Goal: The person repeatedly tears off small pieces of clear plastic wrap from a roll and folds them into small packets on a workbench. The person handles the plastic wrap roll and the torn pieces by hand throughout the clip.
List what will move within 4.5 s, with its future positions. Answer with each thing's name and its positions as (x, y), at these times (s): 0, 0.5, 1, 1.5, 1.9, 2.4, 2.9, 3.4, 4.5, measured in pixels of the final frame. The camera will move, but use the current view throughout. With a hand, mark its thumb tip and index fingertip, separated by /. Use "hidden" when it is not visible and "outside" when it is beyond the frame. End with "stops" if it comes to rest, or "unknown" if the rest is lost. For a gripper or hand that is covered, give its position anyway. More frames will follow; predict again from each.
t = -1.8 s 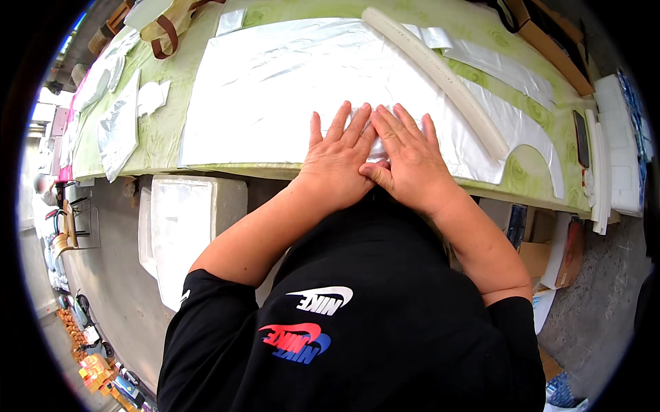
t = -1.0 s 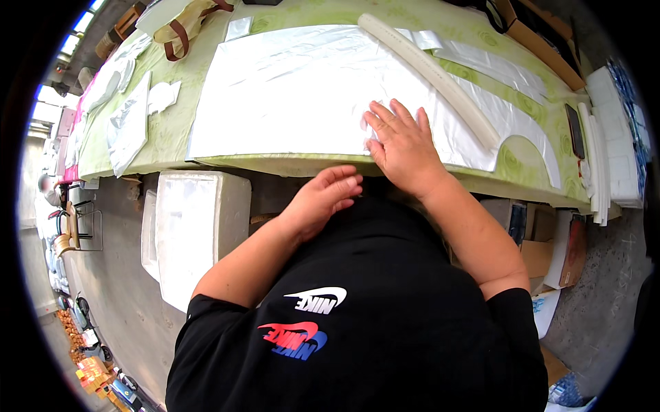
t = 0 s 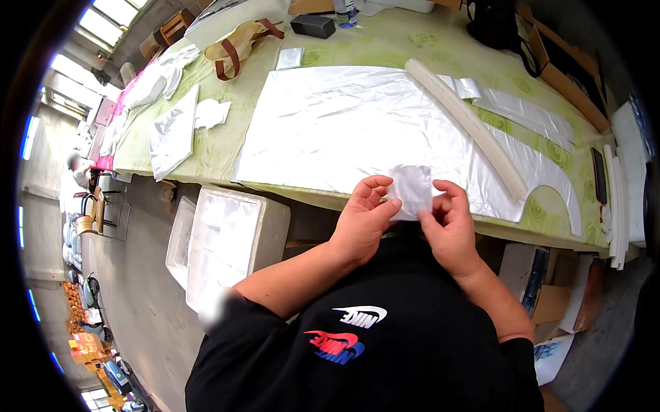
long white roller tube: (472, 126) (472, 126) (472, 126) (472, 126) (472, 126) (469, 126) (450, 161) (459, 168) (459, 168)
small folded plastic packet: (410, 192) (413, 204) (294, 69) (291, 60) (295, 56) stops
left hand: (397, 199)/(388, 176) (397, 212)/(404, 193) (283, 76)/(285, 62) (286, 60)/(280, 49) (304, 56)/(282, 44) (355, 102)/(353, 73) (440, 199)/(456, 162) (415, 162)/(413, 136) (415, 170)/(415, 144)
right hand: (419, 214)/(432, 183) (431, 182)/(440, 162) (456, 189)/(458, 180) (445, 196)/(446, 186) (443, 198)/(442, 188) (494, 199)/(502, 170) (481, 221)/(500, 196) (527, 137)/(533, 131) (540, 144)/(545, 141)

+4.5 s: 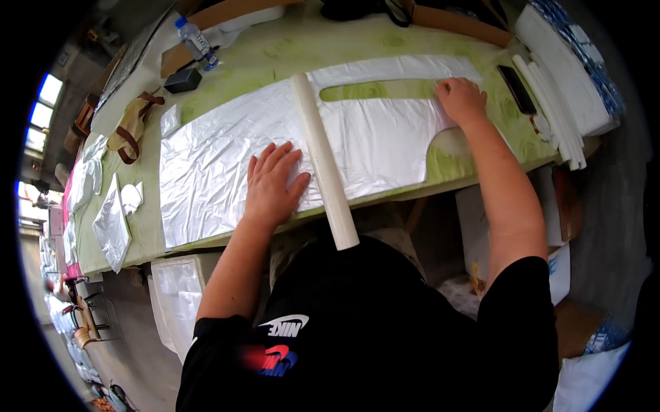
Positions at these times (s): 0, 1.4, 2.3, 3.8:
long white roller tube: (323, 160) (323, 160) (323, 160) (298, 164)
thin white plastic apron sheet: (299, 144) (385, 137) (303, 117) (279, 143)
left hand: (303, 175)/(294, 151) (388, 153)/(383, 155) (232, 115)/(234, 105) (310, 158)/(312, 139)
right hand: (433, 88)/(440, 82) (427, 137)/(434, 111) (448, 114)/(448, 99) (336, 146)/(332, 123)

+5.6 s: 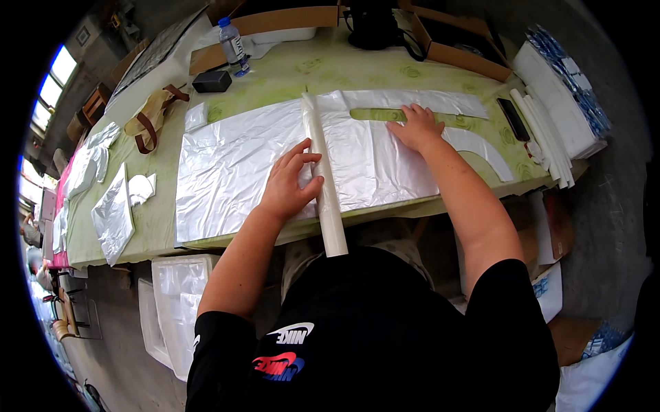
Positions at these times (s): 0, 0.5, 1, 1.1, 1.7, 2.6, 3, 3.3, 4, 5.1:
long white roller tube: (323, 173) (314, 172) (322, 173) (321, 170) (304, 178) (277, 184) (242, 186) (225, 189) (174, 178) (326, 152)
thin white plastic apron sheet: (304, 160) (290, 155) (295, 159) (298, 157) (292, 174) (272, 177) (241, 181) (225, 183) (175, 175) (319, 142)
left hand: (317, 180)/(316, 158) (313, 179)/(310, 157) (311, 172)/(292, 145) (303, 170)/(292, 142) (301, 171)/(303, 162) (271, 186)/(275, 159) (248, 200)/(245, 174) (232, 198)/(225, 167) (185, 190)/(169, 185) (323, 120)/(285, 100)
right hand: (391, 128)/(401, 109) (397, 116)/(408, 102) (321, 202)/(306, 168) (317, 204)/(305, 177) (316, 225)/(312, 217) (309, 253)/(305, 246) (339, 248)/(337, 241) (340, 247)/(337, 241) (352, 245)/(349, 239) (367, 254)/(364, 208)

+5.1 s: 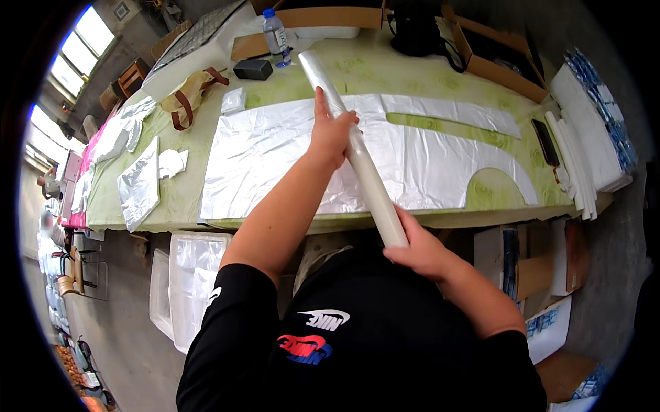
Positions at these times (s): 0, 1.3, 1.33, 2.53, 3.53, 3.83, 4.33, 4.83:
long white roller tube: (356, 149) (380, 148) (380, 138) (419, 129) stops
thin white plastic apron sheet: (351, 139) (355, 176) (359, 173) (363, 191) (370, 195) (363, 163) (367, 176) (364, 198)
left hand: (357, 118)/(322, 94) (364, 221)/(367, 198) (369, 231)/(375, 208) (383, 154)/(365, 124) (357, 197)/(363, 183) (352, 183)/(336, 145) (371, 194)/(367, 153) (365, 223)/(363, 173)
right hand: (383, 254)/(387, 209) (421, 177)/(417, 144) (420, 171)/(416, 139) (367, 227)/(366, 241) (380, 203)/(380, 184) (370, 174)/(374, 176) (370, 171)/(374, 167) (376, 206)/(376, 188)

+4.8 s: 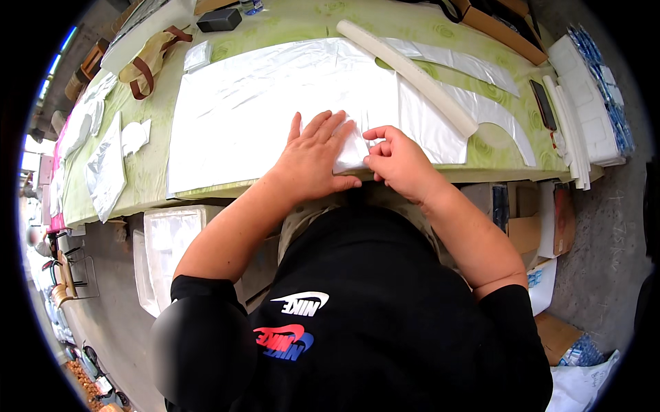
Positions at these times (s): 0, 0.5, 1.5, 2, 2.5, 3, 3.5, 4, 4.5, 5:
thin white plastic apron sheet: (352, 150) (365, 168) (373, 131) (372, 147) (372, 153) (375, 127) (383, 132) (382, 133) (381, 130) (348, 189)
left hand: (353, 179)/(349, 123) (348, 189)/(374, 143) (360, 133)/(356, 104) (358, 150)/(364, 129) (348, 149)/(354, 138) (353, 135)/(350, 125) unknown
right hand: (366, 160)/(365, 140) (395, 158)/(386, 141) (390, 142)/(397, 142) (393, 152)/(393, 148) (392, 151)/(393, 148) (392, 139)/(398, 141) (392, 137)/(394, 118) (390, 139)/(388, 115) (383, 143)/(383, 122) (357, 181)/(355, 154)

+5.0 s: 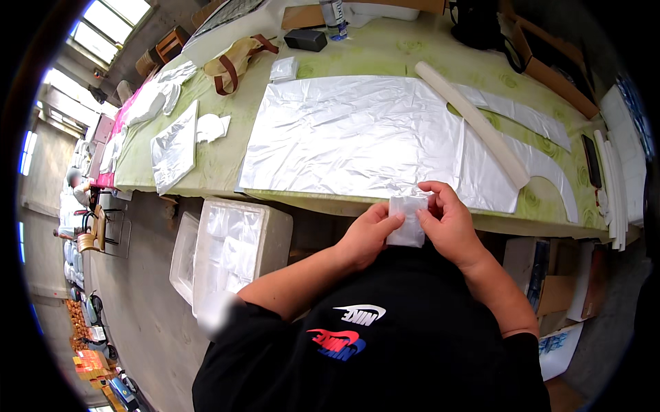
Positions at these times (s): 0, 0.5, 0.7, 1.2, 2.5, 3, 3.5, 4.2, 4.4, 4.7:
long white roller tube: (476, 121) (476, 121) (476, 121) (476, 121) (443, 167) stops
thin white plastic apron sheet: (407, 220) (328, 108) (283, 73) (282, 74) hidden hidden hidden hidden hidden hidden
thin white plastic apron sheet: (387, 136) (387, 136) (387, 136) (387, 136) (387, 136) (476, 152) (477, 169) (498, 142) (425, 122) (380, 144)
left hand: (401, 214)/(403, 205) (320, 121)/(316, 102) (277, 78)/(274, 65) (282, 68)/(270, 57) (457, 186)/(470, 160) (490, 189)/(487, 180) (489, 176)/(486, 176) (523, 128)/(523, 113) (392, 75)/(397, 70) (330, 108)/(326, 99)
right hand: (417, 214)/(419, 189) (432, 188)/(436, 169) (435, 197)/(436, 181) (428, 203)/(425, 187) (457, 226)/(477, 199) (469, 236)/(476, 211) (518, 175)/(525, 158) (547, 169)/(566, 154) stops

